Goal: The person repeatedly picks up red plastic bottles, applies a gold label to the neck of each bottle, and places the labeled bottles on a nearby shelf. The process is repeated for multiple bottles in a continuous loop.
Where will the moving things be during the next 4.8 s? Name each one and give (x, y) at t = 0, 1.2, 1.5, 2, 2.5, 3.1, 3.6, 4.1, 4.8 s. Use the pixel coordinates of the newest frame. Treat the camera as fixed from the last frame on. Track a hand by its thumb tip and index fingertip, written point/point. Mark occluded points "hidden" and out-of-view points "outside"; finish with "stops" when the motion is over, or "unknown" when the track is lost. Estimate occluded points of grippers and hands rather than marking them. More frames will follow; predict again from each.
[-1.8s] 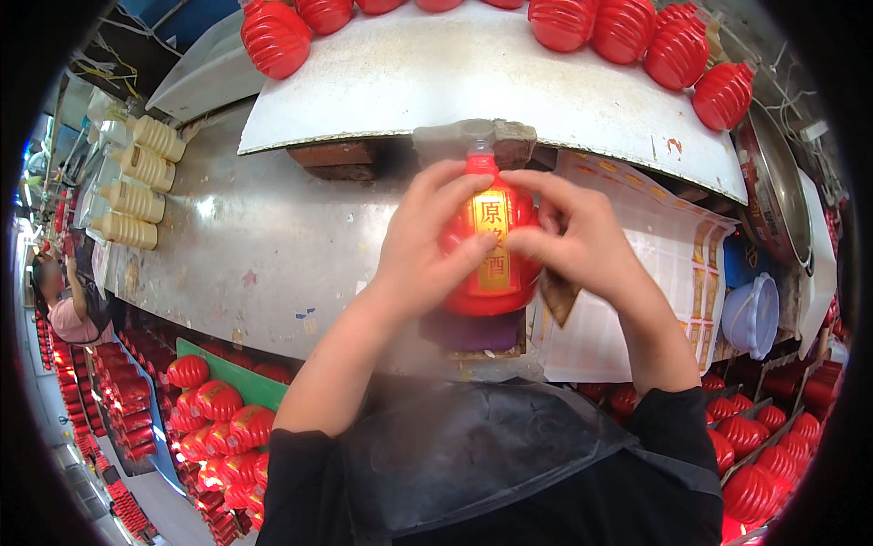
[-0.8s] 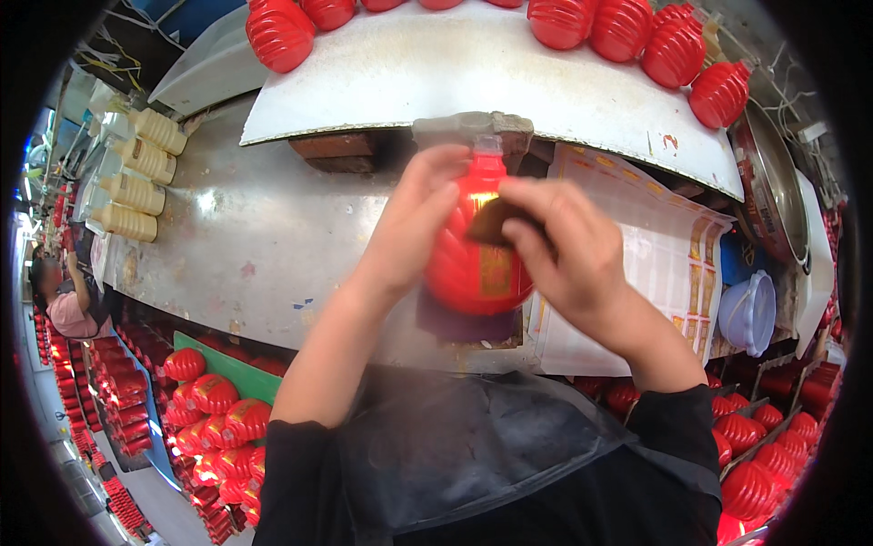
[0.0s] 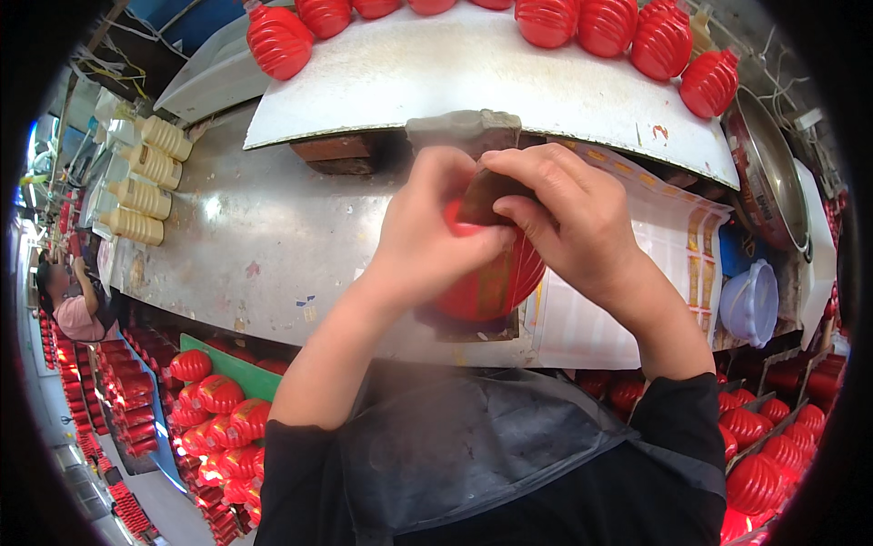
red ribbed plastic bottle: (488, 259) (483, 244) (489, 242) (479, 224) (495, 226) (313, 500) (305, 486) (275, 456) hidden
red ribbed plastic bottle: (547, 16) (547, 16) (547, 16) (547, 16) (547, 16) (547, 16) (547, 16) (546, 10) (716, 84)
flat brown scraper: (491, 197) (513, 196) (521, 185) (493, 256) (521, 173) (378, 144) (444, 150) outside hidden
left hand: (499, 226)/(468, 168) (452, 184)/(449, 163) (483, 187)/(465, 143) (443, 158)/(428, 148) (396, 257)/(382, 261) (279, 514)/(283, 520) (288, 500)/(285, 502) (230, 484)/(224, 485) (188, 336)/(185, 327)
right hand: (512, 196)/(500, 160) (519, 196)/(514, 162) (533, 195)/(531, 173) (515, 263)/(499, 258) (512, 164)/(499, 132) (372, 124)/(350, 118) (432, 107)/(418, 122) outside (767, 74)/(764, 83)

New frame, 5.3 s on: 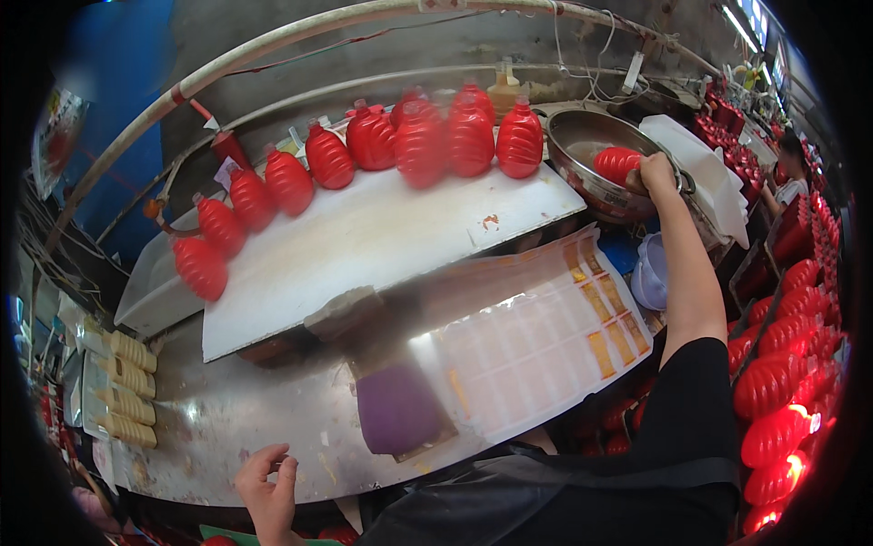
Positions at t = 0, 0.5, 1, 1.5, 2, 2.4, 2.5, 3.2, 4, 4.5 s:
red ribbed plastic bottle: (619, 167) (604, 160) (560, 164) (390, 368) (372, 364) stops
flat brown scraper: hidden hidden (631, 205) (494, 401) (534, 403) (563, 403) (543, 382) (497, 380) (438, 376) (445, 397)
gold label with red characters: (602, 354) (602, 354) (602, 354) (602, 354) (582, 363) (521, 380) (489, 369) (368, 362) stops
left hand: (288, 460)/(281, 448) (333, 442)/(329, 429) (397, 416)/(390, 386) (391, 382)/(357, 333) (352, 365)/(320, 333) (379, 382)/(332, 346) (381, 382)/(332, 345) (371, 347)/(343, 325) (363, 379)/(335, 342) (376, 374)/(341, 337)
right hand: (642, 153)/(645, 162) (624, 152)/(632, 162) (601, 142)/(609, 145) (461, 355)/(462, 349) (596, 403)/(591, 382) (526, 369)/(524, 379) (498, 350)/(499, 362) (417, 405)/(397, 389) (390, 350)/(371, 318) (395, 371)/(382, 315)

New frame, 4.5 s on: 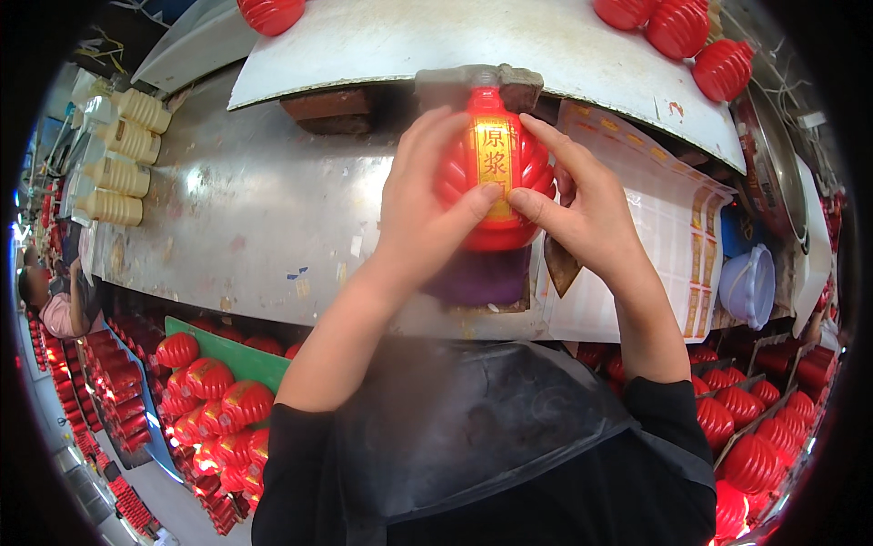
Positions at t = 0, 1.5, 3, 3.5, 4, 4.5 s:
flat brown scraper: (561, 263) (555, 262) (495, 137) (512, 221) (527, 204) (504, 104)
left hand: (491, 190)/(461, 118) (491, 189)/(458, 122) (494, 197)/(477, 123) (456, 154)/(476, 120) (457, 144)/(454, 100) (491, 153)/(463, 98)
right hand: (515, 197)/(528, 118) (509, 192)/(523, 118) (522, 136)/(509, 104) (529, 241)/(524, 236) (529, 217)/(521, 186) (510, 103)/(503, 71)

